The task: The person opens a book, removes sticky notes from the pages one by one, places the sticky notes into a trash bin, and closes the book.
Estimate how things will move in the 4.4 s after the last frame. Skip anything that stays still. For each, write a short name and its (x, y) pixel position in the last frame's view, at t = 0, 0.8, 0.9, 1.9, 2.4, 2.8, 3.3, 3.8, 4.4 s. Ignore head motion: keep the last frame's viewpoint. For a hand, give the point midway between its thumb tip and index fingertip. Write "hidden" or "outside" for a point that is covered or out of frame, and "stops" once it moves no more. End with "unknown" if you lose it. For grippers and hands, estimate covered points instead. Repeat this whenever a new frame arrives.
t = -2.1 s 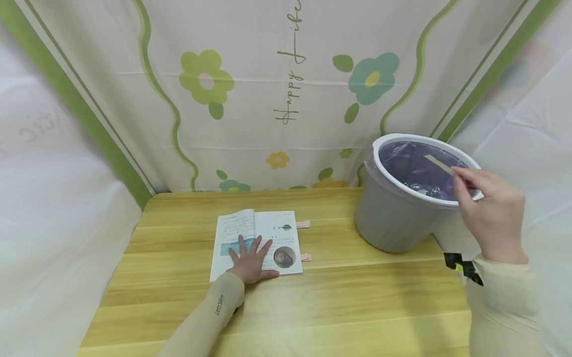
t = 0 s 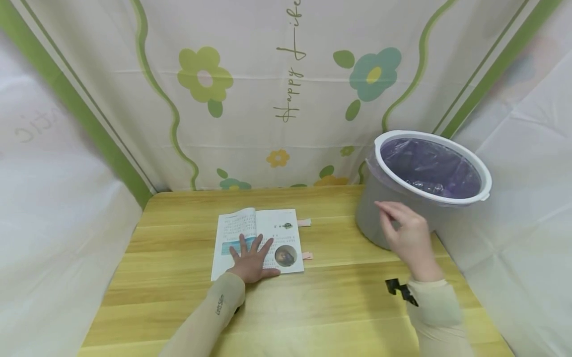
right hand: (381, 209) (316, 252) (311, 254) (297, 261) (297, 249) (284, 249) (267, 251) (251, 256) (246, 266)

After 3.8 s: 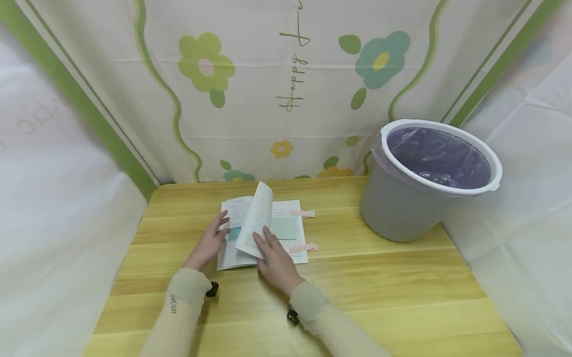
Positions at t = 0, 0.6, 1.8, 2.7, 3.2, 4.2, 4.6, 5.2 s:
open paperback book: (261, 232) (261, 233) (260, 232) (268, 242) stops
left hand: (224, 220) (229, 208) (265, 231) (278, 248) stops
right hand: (255, 248) (250, 258) (283, 239) (285, 246) (284, 244) (294, 241) stops

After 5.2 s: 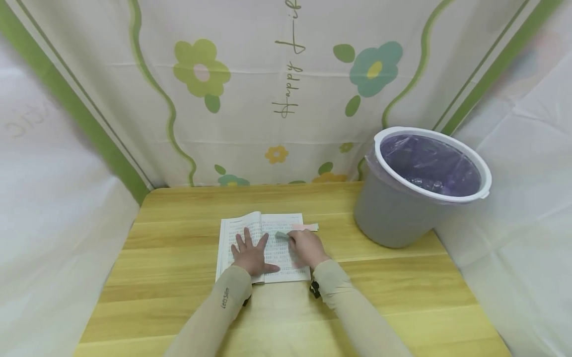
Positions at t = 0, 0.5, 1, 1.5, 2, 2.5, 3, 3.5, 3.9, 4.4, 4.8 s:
green square sticky note: (283, 235) (286, 230) (289, 228) (296, 223) (308, 216) (336, 202) (385, 174) (419, 163) (430, 162) (433, 163) (426, 168)
right hand: (288, 242) (291, 234) (296, 231) (303, 227) (316, 219) (346, 208) (400, 181) (436, 168) (448, 165) (450, 165) (442, 166)

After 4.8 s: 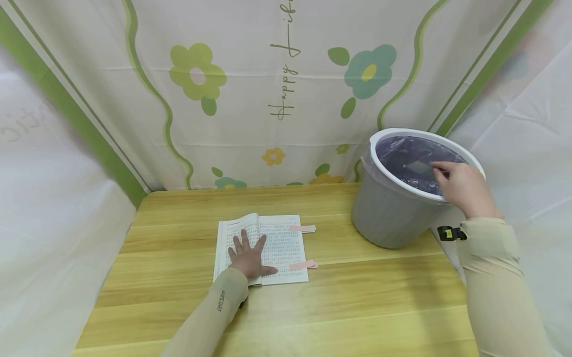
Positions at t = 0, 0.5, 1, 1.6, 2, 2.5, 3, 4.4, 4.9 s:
pink sticky strip: (302, 265) (302, 265) (302, 265) (302, 265) (302, 265) (301, 264) (298, 264) (297, 263) (299, 253)
right hand: (436, 166) (436, 166) (410, 180) (338, 249) (319, 267) (308, 267) (304, 266) (303, 262) (306, 254)

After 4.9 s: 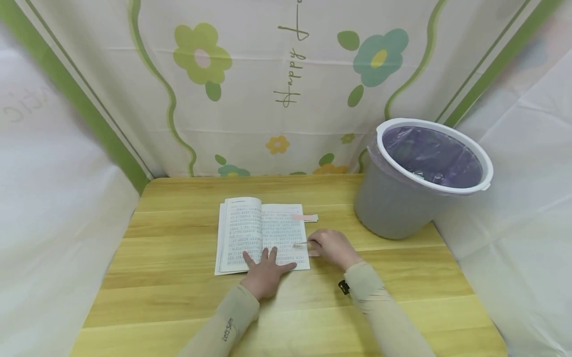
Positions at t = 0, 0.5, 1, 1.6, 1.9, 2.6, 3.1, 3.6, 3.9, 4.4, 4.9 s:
pink sticky strip: (303, 243) (332, 227) (346, 206) (392, 175) (414, 158) (420, 153) hidden hidden hidden hidden hidden
left hand: (285, 273) (285, 275) (284, 276) (284, 275) (284, 276) (285, 276) (284, 277) (284, 274) (284, 271) (284, 258) (289, 245)
right hand: (309, 244) (327, 230) (359, 213) (408, 180) (431, 162) (438, 154) (431, 163) (431, 155) (389, 180) (326, 221) (309, 224)

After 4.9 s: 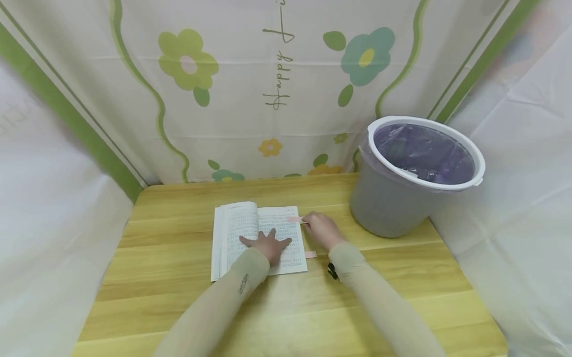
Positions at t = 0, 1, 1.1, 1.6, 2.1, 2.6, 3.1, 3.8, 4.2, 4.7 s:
pink sticky strip: (297, 220) (294, 218) (294, 218) (293, 215) (309, 198) (321, 185) (372, 159) (425, 157) (423, 156) hidden
right hand: (304, 225) (297, 222) (298, 222) (298, 214) (309, 201) (334, 185) (391, 160) (441, 157) (441, 157) (434, 156)

